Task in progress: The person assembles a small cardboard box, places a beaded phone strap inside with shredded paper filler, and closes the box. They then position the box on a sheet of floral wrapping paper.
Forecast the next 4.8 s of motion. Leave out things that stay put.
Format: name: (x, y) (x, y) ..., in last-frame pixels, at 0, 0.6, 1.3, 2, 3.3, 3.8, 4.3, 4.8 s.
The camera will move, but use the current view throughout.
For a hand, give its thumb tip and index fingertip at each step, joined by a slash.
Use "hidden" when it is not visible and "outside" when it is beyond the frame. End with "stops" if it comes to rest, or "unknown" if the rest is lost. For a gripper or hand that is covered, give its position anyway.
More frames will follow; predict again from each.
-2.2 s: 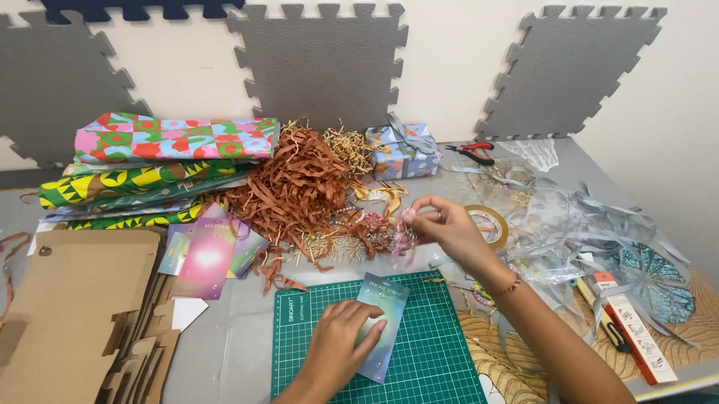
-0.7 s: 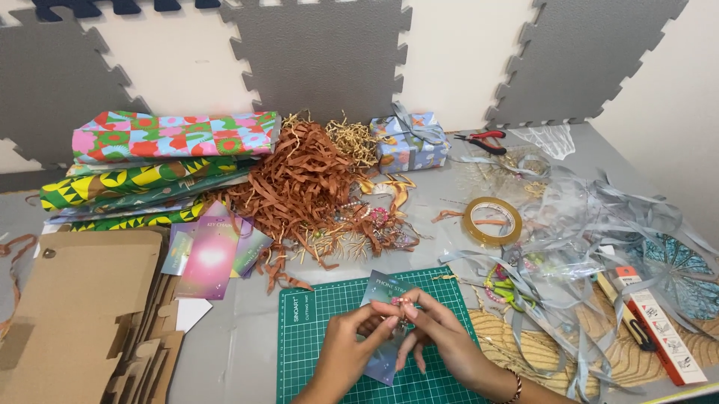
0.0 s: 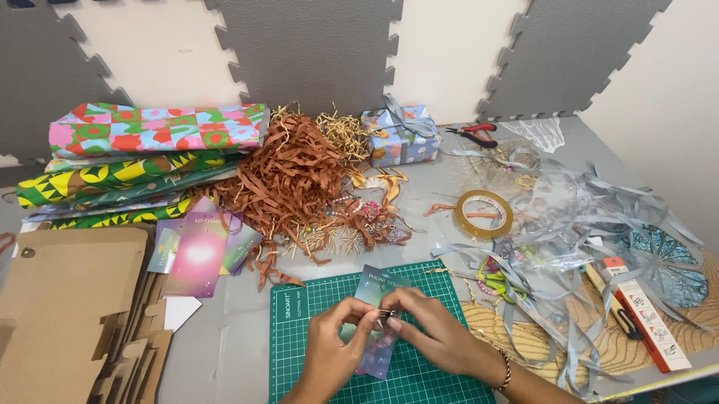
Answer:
pink beaded phone strap: (388, 320) (399, 320) (399, 315) (407, 318) (401, 306) (405, 300) (399, 311) (395, 318)
blue-green phone strap backing card: (376, 322) (376, 322) (376, 322) (386, 341) (395, 349) (398, 347) (387, 357) (387, 362)
left hand: (379, 314)/(377, 318) (376, 313)/(374, 330) (382, 309)/(381, 326) (359, 290)/(357, 278) (372, 303)/(368, 288) (374, 299)/(384, 295) (380, 309)/(377, 323) (384, 316)/(381, 331)
right hand: (390, 318)/(383, 320) (384, 330)/(385, 317) (392, 314)/(388, 303) (394, 293)/(380, 285) (388, 307)/(385, 295) (401, 295)/(401, 293) (385, 316)/(385, 316) (389, 322)/(403, 328)

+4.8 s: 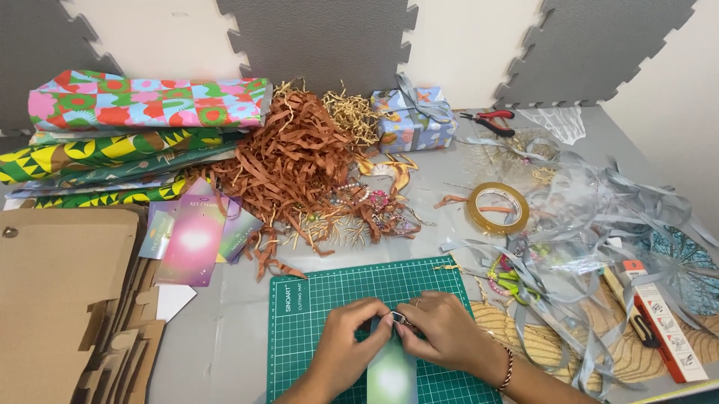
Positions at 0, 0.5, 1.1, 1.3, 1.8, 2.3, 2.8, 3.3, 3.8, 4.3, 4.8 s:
pink beaded phone strap: (402, 320) (404, 322) (414, 312) (407, 313) (398, 322) (407, 322) (415, 322) (416, 329) (409, 319) stops
blue-green phone strap backing card: (392, 366) (406, 373) (406, 362) (394, 367) (395, 372) (403, 378) (404, 365) (408, 368) (386, 355) (395, 358) (391, 358)
left hand: (392, 318)/(388, 334) (399, 321)/(402, 338) (387, 315)/(378, 296) (389, 313)/(396, 323) (393, 313)/(383, 339) (401, 325)/(401, 344) (391, 317)/(383, 302) (395, 318)/(409, 315) (372, 301)/(408, 315) (385, 308)/(374, 303) (383, 305)/(380, 293)
right hand: (396, 325)/(411, 330) (404, 320)/(414, 325) (414, 316)/(418, 329) (407, 316)/(415, 335) (396, 322)/(406, 324) (401, 325)/(412, 333) (418, 319)/(424, 321) (423, 323)/(433, 326) (414, 313)/(426, 315) (407, 316)/(424, 316) (419, 319)/(436, 316)

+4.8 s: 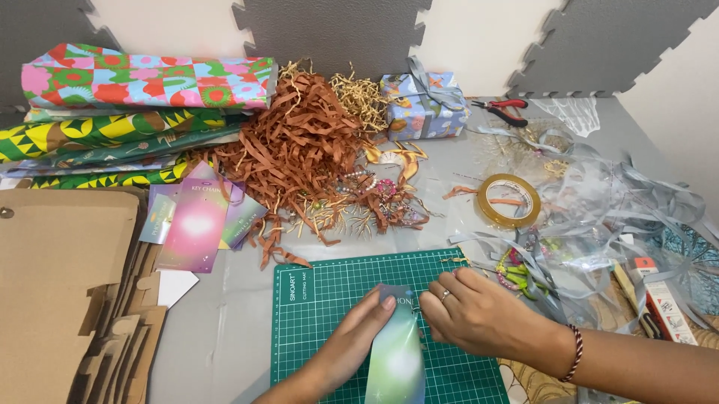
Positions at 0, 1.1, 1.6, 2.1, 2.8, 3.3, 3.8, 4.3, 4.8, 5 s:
pink beaded phone strap: (417, 311) (393, 335) (398, 329) (416, 315) (410, 327) (400, 327) stops
blue-green phone strap backing card: (395, 351) (387, 303) (404, 300) (417, 292) (408, 304) (397, 307) (399, 301) stops
left hand: (390, 298)/(385, 285) (405, 319)/(391, 274) (411, 318)/(401, 325) (421, 326)/(421, 330) (396, 335)/(392, 396) (367, 320)/(340, 354) (355, 293)/(350, 323) (355, 297)/(350, 328) (357, 300)/(351, 330) (359, 302)/(352, 333)
right hand: (426, 313)/(443, 310) (404, 283)/(402, 279) (416, 273)/(415, 263) (445, 254)/(435, 244) (423, 273)/(414, 263) (401, 284)/(391, 251) (600, 169)/(632, 155) (593, 154)/(633, 154) (628, 146)/(664, 128) (626, 203)/(648, 206)

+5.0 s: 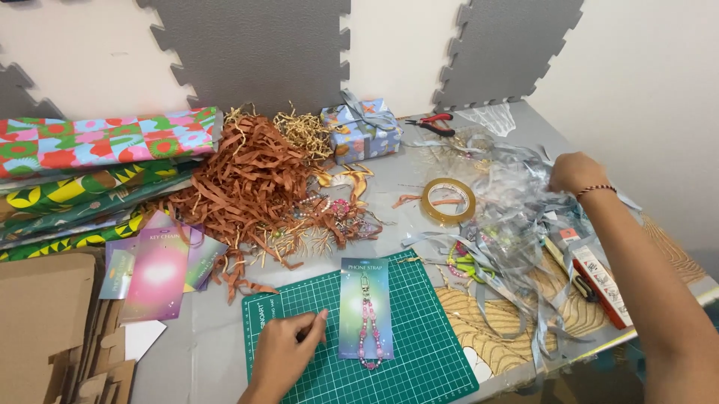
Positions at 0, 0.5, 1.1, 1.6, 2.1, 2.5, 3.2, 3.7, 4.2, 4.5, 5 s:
pink beaded phone strap: (368, 325) (368, 325) (368, 325) (367, 332) (368, 321) (380, 270) (350, 312) (336, 319) (339, 304) (333, 307) (337, 312)
blue-green phone strap backing card: (365, 309) (365, 309) (365, 309) (365, 313) (367, 303) (389, 252) (357, 296) (349, 304) (348, 292) (345, 296) (345, 298)
clear plastic sleeve: (537, 185) (452, 153) (321, 363) (304, 340) (297, 341) (293, 346) (276, 366) (270, 363) (271, 342) (270, 345) (280, 364)
left hand: (326, 316)/(324, 347) (317, 308)/(319, 336) (305, 334)/(355, 336) (319, 316)/(317, 316) (305, 307)/(302, 303) (309, 341)/(311, 340) (339, 363)/(306, 305) (343, 361)/(312, 303) (328, 346)/(301, 297) (329, 349)/(304, 303) (305, 338)/(334, 313)
right hand: (544, 189)/(562, 188) (488, 115)/(465, 109) (358, 310)/(358, 338) (368, 290)/(367, 264) (368, 289)/(360, 272) (398, 237)/(396, 225) (362, 279)/(355, 256) (351, 294)/(353, 263) (357, 282)/(360, 253) (353, 289)/(356, 260) (352, 285)/(351, 247)

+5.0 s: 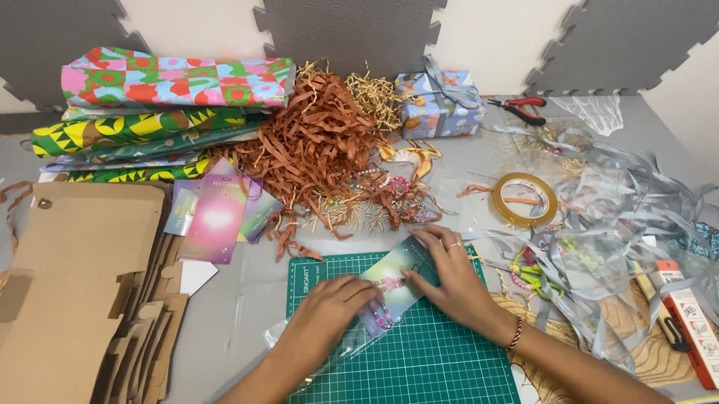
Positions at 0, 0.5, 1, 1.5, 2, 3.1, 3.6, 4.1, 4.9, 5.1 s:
pink beaded phone strap: (384, 296) (382, 291) (382, 282) (379, 296) (372, 307) (375, 348) (359, 356) (375, 350) (406, 349) (405, 349)
blue-green phone strap backing card: (393, 283) (395, 276) (393, 277) (390, 287) (381, 296) (367, 335) (348, 346) (359, 342) (391, 343) (391, 342)
clear plastic sleeve: (320, 333) (335, 348) (343, 350) (329, 356) (326, 352) (367, 330) (353, 336) (360, 333) (391, 340) (391, 339)
left hand: (347, 313)/(380, 296) (369, 308)/(362, 295) (368, 303)/(364, 299) (393, 356)/(360, 275) (381, 344)/(361, 278) (366, 304)/(364, 278) (367, 306)/(364, 279) (361, 298)/(355, 272) (357, 299)/(367, 302) (364, 298)/(366, 295)
right hand: (405, 272)/(410, 232) (392, 307)/(391, 302) (386, 310)/(381, 303) (423, 262)/(418, 247) (411, 282)/(402, 270) (393, 300)/(385, 279) (386, 313)/(384, 309) (393, 297)/(382, 276) (415, 290)/(399, 294) (411, 286)/(395, 289)

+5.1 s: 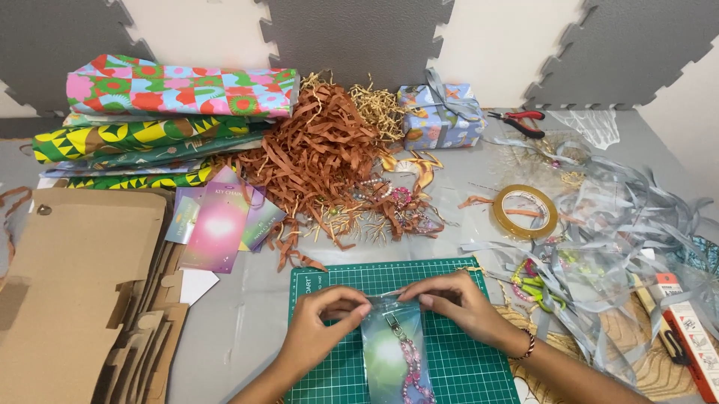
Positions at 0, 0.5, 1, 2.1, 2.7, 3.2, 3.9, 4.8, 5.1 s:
pink beaded phone strap: (410, 361) (408, 364) (423, 281) (427, 280) (428, 278) (427, 280) hidden hidden hidden
blue-green phone strap backing card: (395, 353) (392, 356) (416, 273) (417, 272) (417, 272) (415, 271) hidden hidden hidden
clear plastic sleeve: (395, 351) (392, 353) (416, 272) (417, 272) (417, 270) (414, 270) hidden hidden hidden
flat cardboard box blank: (76, 294) (76, 294) (56, 323) (58, 318) (27, 324) outside (377, 329) (388, 322) (396, 296)
left hand: (369, 308)/(370, 306) (369, 308)/(369, 302) (152, 319)/(119, 306) (113, 298)/(95, 324) (24, 278)/(25, 294) outside (415, 321)/(407, 318) (409, 342)/(428, 292) (338, 227)/(330, 200)
right hand: (416, 297)/(400, 299) (406, 304)/(392, 281) (441, 246)/(436, 224) (445, 244)/(433, 237) (435, 251)/(423, 245) (434, 254)/(420, 252) (437, 253)/(433, 234) (496, 220)/(498, 201) (462, 181)/(443, 160)

